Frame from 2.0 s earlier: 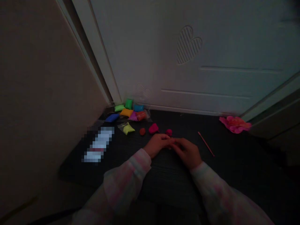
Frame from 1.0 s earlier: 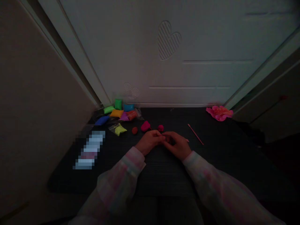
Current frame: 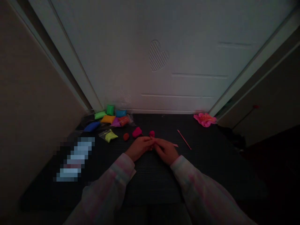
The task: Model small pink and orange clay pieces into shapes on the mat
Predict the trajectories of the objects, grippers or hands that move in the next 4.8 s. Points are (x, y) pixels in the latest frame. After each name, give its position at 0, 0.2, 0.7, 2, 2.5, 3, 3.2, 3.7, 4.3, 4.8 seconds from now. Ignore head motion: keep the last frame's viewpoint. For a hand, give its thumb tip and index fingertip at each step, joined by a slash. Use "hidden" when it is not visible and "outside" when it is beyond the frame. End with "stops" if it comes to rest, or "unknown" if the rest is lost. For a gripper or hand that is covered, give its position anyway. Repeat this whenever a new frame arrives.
tiny pink clay piece: (154, 141) (155, 143) hidden hidden hidden hidden hidden hidden hidden (156, 154)
left hand: (156, 142)/(157, 143) (156, 141)/(157, 143) (152, 140)/(154, 139) (134, 129)/(149, 128) (135, 129)/(151, 128) (136, 130)/(151, 129) (139, 131)/(155, 131) (125, 125)/(140, 124) (126, 125)/(142, 126) (156, 157)/(157, 153)
right hand: (156, 145)/(150, 138) (170, 134)/(170, 124) (153, 140)/(149, 136) (138, 153)/(135, 144) (138, 153)/(137, 141) (137, 157)/(134, 144) (143, 151)/(137, 146) (154, 171)/(147, 161) (155, 167)/(150, 153) (161, 153)/(160, 146)

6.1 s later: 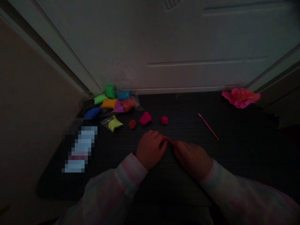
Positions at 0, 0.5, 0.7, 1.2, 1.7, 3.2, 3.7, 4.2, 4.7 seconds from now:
flat pink sculpting knife: (172, 142) (171, 141) (172, 142) (170, 142) (178, 128) (185, 135) stops
tiny pink clay piece: (167, 141) (168, 140) (168, 141) (166, 140) (166, 140) (161, 140) hidden hidden hidden
left hand: (166, 142)/(165, 142) (166, 141)/(166, 142) (166, 142)/(165, 143) (157, 136)/(157, 137) (152, 134)/(154, 131) (154, 132)/(156, 130) (154, 132)/(155, 130) (153, 131)/(155, 132) (153, 131)/(155, 133)
right hand: (175, 149)/(171, 145) (174, 148)/(171, 145) (175, 148)/(173, 148) (175, 149)/(171, 146) (180, 137)/(179, 131) (163, 143)/(164, 143) (165, 154)/(167, 145) (165, 160)/(163, 144) (167, 165)/(165, 145)

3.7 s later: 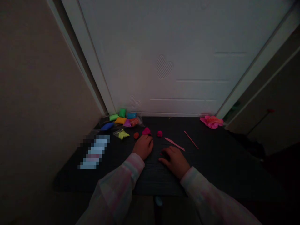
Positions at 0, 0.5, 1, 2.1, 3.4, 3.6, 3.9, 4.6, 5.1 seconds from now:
flat pink sculpting knife: (175, 144) (175, 144) (174, 142) (181, 141) stops
right hand: (161, 158)/(162, 152) (160, 162)/(159, 151) (162, 167)/(160, 152) (166, 160)/(164, 147) (160, 171)/(157, 155) (160, 172)/(157, 156) (160, 171)/(157, 155) (162, 156)/(162, 152) (163, 151)/(164, 154)

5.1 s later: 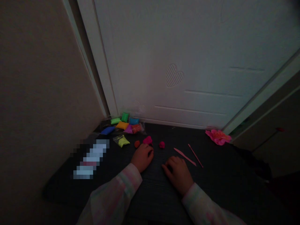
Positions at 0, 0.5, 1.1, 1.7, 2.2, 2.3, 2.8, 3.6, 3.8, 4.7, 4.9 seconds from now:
left hand: (153, 152)/(154, 153) (153, 152)/(154, 153) (153, 152)/(154, 153) (152, 153)/(154, 152) (151, 142)/(152, 140) (151, 143)/(152, 141) stops
right hand: (164, 165)/(165, 168) (164, 181)/(161, 165) (163, 183)/(159, 165) (162, 182)/(159, 164) (163, 177)/(161, 162) (163, 179)/(161, 163) (163, 181)/(161, 164) (164, 183)/(160, 165) (165, 184)/(160, 167) (167, 167)/(167, 167) (167, 168)/(168, 167)

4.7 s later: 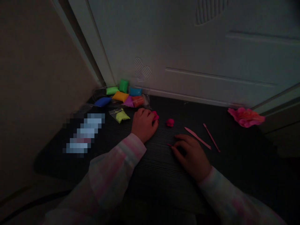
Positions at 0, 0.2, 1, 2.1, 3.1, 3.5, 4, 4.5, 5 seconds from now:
tiny pink clay piece: (171, 146) (171, 148) (173, 146) hidden hidden (166, 147) (164, 146) (173, 136) (175, 133)
left hand: (157, 120)/(155, 117) (157, 121)/(155, 117) (158, 120)/(156, 117) (158, 121)/(156, 117) (159, 122)/(157, 115) (159, 121)/(158, 114) (159, 120)/(160, 115) (171, 131)/(174, 128) (172, 134)/(173, 132)
right hand: (174, 148)/(174, 148) (174, 149)/(174, 147) (169, 159)/(173, 141) (163, 158)/(170, 141) (163, 156)/(169, 139) (173, 151)/(174, 139) (165, 146)/(163, 145) (175, 137)/(174, 138) (180, 132)/(176, 134)

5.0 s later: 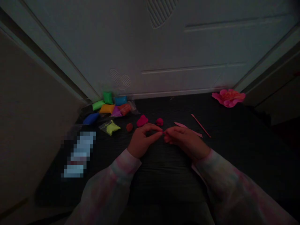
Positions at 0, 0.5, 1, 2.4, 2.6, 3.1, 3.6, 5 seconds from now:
flat pink sculpting knife: (188, 129) (184, 126) (171, 139) (183, 127) (183, 130) (181, 133) stops
tiny pink clay piece: (164, 133) (165, 138) (164, 140) (164, 136) (164, 136) (163, 135) (163, 137) hidden
left hand: (162, 134)/(162, 131) (164, 140)/(164, 140) (164, 141)/(164, 140) (154, 140)/(154, 139) (147, 138)/(148, 137) (147, 137)/(149, 137) (148, 137)/(149, 136) (149, 138)/(150, 137)
right hand: (168, 131)/(165, 132) (186, 128)/(185, 129) (174, 145)/(171, 141) (188, 134)/(182, 126) (181, 133)/(179, 127) (164, 136)/(163, 137) (166, 137)/(164, 137) (169, 158)/(166, 141)

